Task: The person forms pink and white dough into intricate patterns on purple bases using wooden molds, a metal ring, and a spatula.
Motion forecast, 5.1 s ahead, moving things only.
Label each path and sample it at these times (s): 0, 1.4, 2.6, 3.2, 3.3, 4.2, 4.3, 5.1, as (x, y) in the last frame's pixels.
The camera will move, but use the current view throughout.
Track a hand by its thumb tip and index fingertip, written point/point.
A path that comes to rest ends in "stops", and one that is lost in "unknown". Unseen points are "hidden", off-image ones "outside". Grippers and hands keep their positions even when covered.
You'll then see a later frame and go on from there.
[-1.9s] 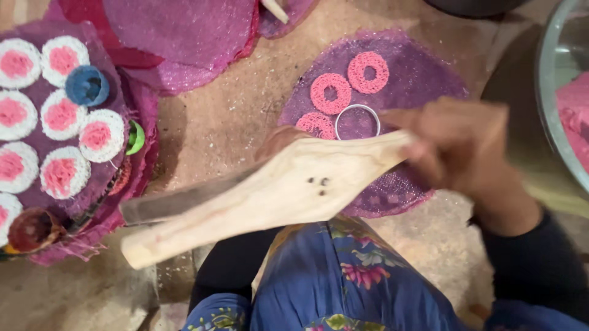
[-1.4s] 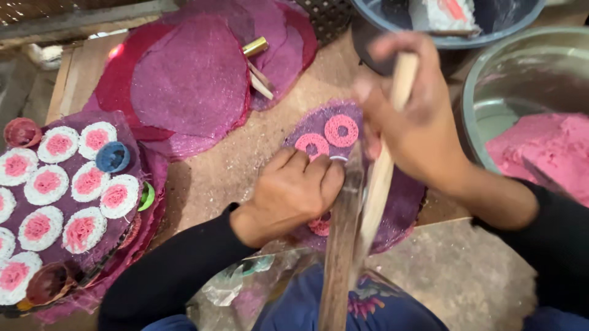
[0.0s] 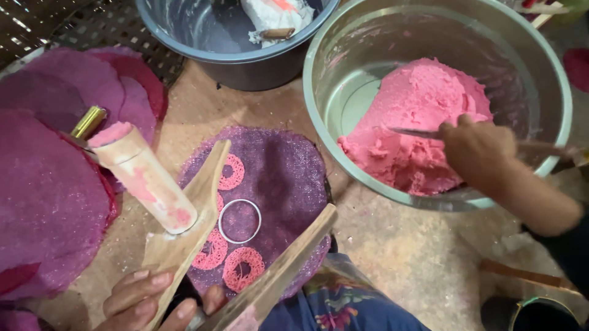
light wooden press plunger: (179, 225) (207, 187) (92, 213) (243, 263) (267, 269) (322, 244) (306, 257) (281, 204)
press barrel with dark wooden handle: (253, 303) (277, 234) (187, 222) (101, 278) (130, 265) (234, 298) (260, 291) (256, 228)
long spatula for pink dough: (479, 140) (426, 168) (285, 241) (419, 202) (419, 202) hidden hidden hidden
left hand: (212, 287)/(185, 310) (259, 186)/(240, 188) (170, 185)/(120, 209) (223, 214)/(189, 199) (241, 207)/(208, 195) (263, 310)/(240, 282) (281, 312)/(267, 283) (144, 226)/(176, 185)
right hand: (451, 140)/(448, 136) (448, 168)/(434, 157) (312, 231)/(303, 219) (364, 202)/(343, 195) (304, 246)/(284, 245) (315, 302)/(320, 211) (305, 324)/(302, 226) (340, 212)/(331, 218)

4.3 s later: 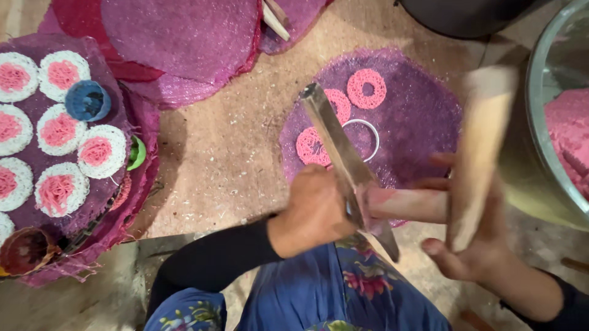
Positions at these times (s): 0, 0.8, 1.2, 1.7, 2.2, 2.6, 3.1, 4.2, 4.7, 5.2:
light wooden press plunger: (465, 188) (447, 126) (412, 139) (409, 147) (402, 137) (396, 137) (349, 94) (365, 197) (520, 151) (504, 140)
press barrel with dark wooden handle: (361, 193) (393, 135) (375, 141) (368, 149) (352, 126) (359, 138) (243, 72) (323, 183) (486, 112) (483, 105)
white metal ring: (358, 141) (358, 141) (358, 141) (358, 141) (358, 141) (358, 141) (360, 153) (285, 174) stops
round purple mesh tray: (373, 138) (373, 138) (373, 138) (373, 138) (373, 138) (373, 138) (373, 138) (373, 138) (373, 138) (356, 133)
left hand: (371, 222)/(373, 190) (324, 60)/(362, 40) (295, 40)/(308, 56) (290, 59)/(303, 65) (289, 55)/(301, 67) (276, 59)/(308, 43) (356, 136)/(346, 106) (353, 199)/(339, 166) (358, 234)/(363, 244) (318, 214)/(318, 222)
right hand: (421, 243)/(475, 157) (488, 172)/(445, 176) (455, 175)/(452, 170) (446, 180)/(449, 187) (427, 171)/(448, 170) (429, 170)/(449, 188) (376, 171)/(375, 139) (389, 248)/(374, 210) (450, 173)/(466, 151) (445, 164)/(458, 135)

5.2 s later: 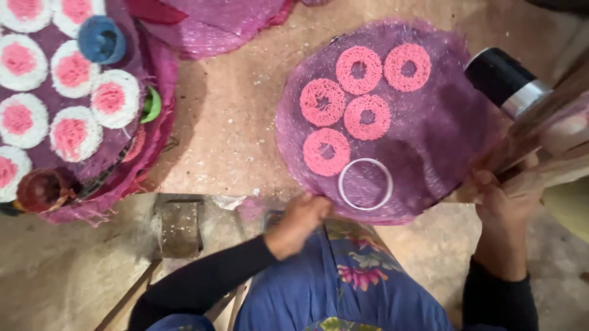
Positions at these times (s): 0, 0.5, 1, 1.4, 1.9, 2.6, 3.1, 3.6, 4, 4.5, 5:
light wooden press plunger: (557, 161) (446, 114) (325, 142) (299, 144) (322, 134) (290, 148) (325, 119) (358, 91) (326, 115) (210, 159) (215, 157)
press barrel with dark wooden handle: (543, 115) (395, 103) (295, 155) (271, 158) (282, 146) (255, 160) (288, 126) (324, 98) (276, 120) (74, 222) (83, 212)
white metal ring: (365, 184) (365, 184) (365, 184) (365, 184) (365, 184) (365, 184) (365, 184) (365, 184) (365, 184) (308, 156) (314, 153)
round purple mesh tray: (382, 121) (337, 106) stops
left hand: (324, 200)/(323, 207) (247, 115)/(216, 84) (130, 84)/(187, 102) (141, 97)/(173, 119) (183, 101)/(202, 120) (136, 120)/(166, 122) (274, 132)/(286, 122) (274, 144)/(271, 138) (290, 145)/(260, 99) (248, 169)/(222, 142) (243, 172)/(221, 148)
right hand: (476, 175)/(502, 144) (425, 178)/(427, 159) (381, 155)/(393, 174) (340, 157)/(371, 167) (366, 150)/(412, 159) (333, 165)/(369, 164) (352, 145)/(359, 139) (381, 125)/(390, 138) (351, 148)/(349, 143) (273, 154)/(276, 131) (286, 143)/(299, 130)

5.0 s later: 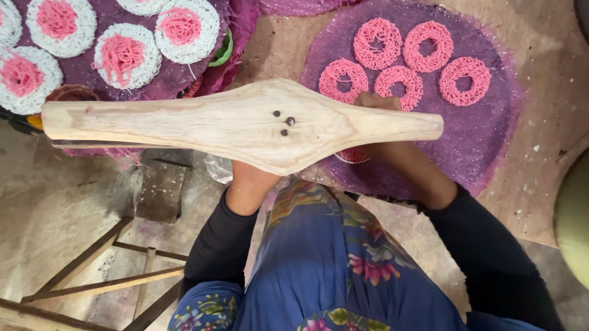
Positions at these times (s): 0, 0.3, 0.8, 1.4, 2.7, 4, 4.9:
light wooden press plunger: (276, 124) (282, 121) (275, 120) (274, 116) (484, 247) (577, 117) outside
press barrel with dark wooden handle: (129, 145) (140, 135) (133, 133) (137, 134) (424, 203) (480, 249) (567, 232)
white metal ring: (353, 147) (347, 147) (353, 146) (349, 146) (450, 145) stops
left hand: (300, 147)/(285, 117) (302, 143)/(288, 115) (300, 137)/(283, 109) (299, 135)/(275, 104) (474, 224)/(492, 207) (449, 181)/(478, 169) (556, 184)/outside
right hand: (340, 130)/(358, 120) (346, 132)/(348, 120) (358, 157)/(363, 120) (353, 170)/(360, 120) outside outside outside

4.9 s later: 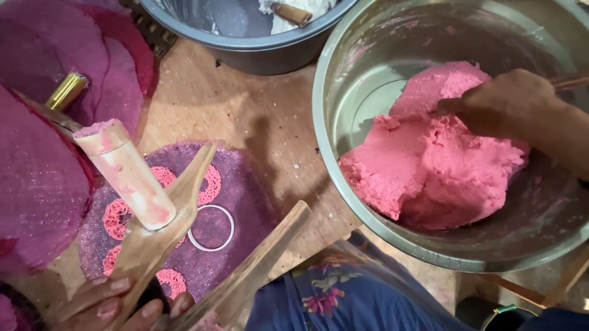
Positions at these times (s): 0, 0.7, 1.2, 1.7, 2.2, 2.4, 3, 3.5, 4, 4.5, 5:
light wooden press plunger: (156, 225) (144, 228) (155, 184) (33, 238) (97, 210) (116, 198) (264, 293) (298, 270) (286, 297) (312, 202) (307, 196)
press barrel with dark wooden handle: (221, 303) outside (248, 237) (140, 259) (179, 226) (116, 259) (95, 304) (194, 311) (261, 301) (270, 213) (267, 198)
long spatula for pink dough: (506, 97) (423, 167) (336, 228) (283, 308) (282, 273) (418, 208) (379, 216) hidden hidden hidden hidden
round purple mesh tray: (179, 225) (179, 225) (179, 225) (179, 225) (179, 225) (179, 225) (179, 225) (179, 225) (179, 225) (195, 236) (201, 226)
left hand: (169, 302)/(143, 283) (214, 310)/(174, 272) (233, 220)/(219, 213) (133, 239)/(115, 231) (139, 192)/(101, 206) (111, 184)/(69, 187) (138, 286)/(120, 259) (213, 313)/(192, 293) (281, 320)/(262, 298) (262, 288)/(239, 272) (259, 307)/(259, 289)
right hand: (467, 111)/(444, 114) (445, 174)/(421, 163) (384, 210)/(357, 192) (340, 262)/(321, 251) (321, 258)/(314, 240) (382, 241)/(381, 218) (267, 282)/(254, 232) (295, 329)/(294, 205) outside/(271, 263) (315, 253)/(286, 225) (307, 240)/(280, 198)

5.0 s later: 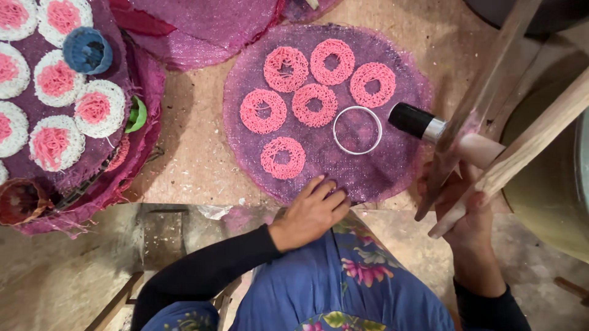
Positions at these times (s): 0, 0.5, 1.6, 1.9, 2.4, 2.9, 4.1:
light wooden press plunger: (511, 161) (488, 142) (374, 137) (367, 138) (378, 131) (372, 138) (230, 147)
press barrel with dark wooden handle: (456, 133) (431, 134) (343, 145) (338, 145) (335, 134) (343, 150) (73, 172)
left hand: (336, 216)/(345, 203) (297, 215)/(304, 207) (245, 61)/(275, 78) (242, 69)/(268, 87) (256, 65)/(273, 87) (238, 72)/(275, 77) (261, 166)/(234, 133)
right hand: (489, 198)/(449, 144) (465, 193)/(438, 145) (409, 164)/(412, 169) (403, 169)/(411, 177) (400, 167)/(424, 164) (411, 173)/(430, 182) (290, 179)/(284, 149)

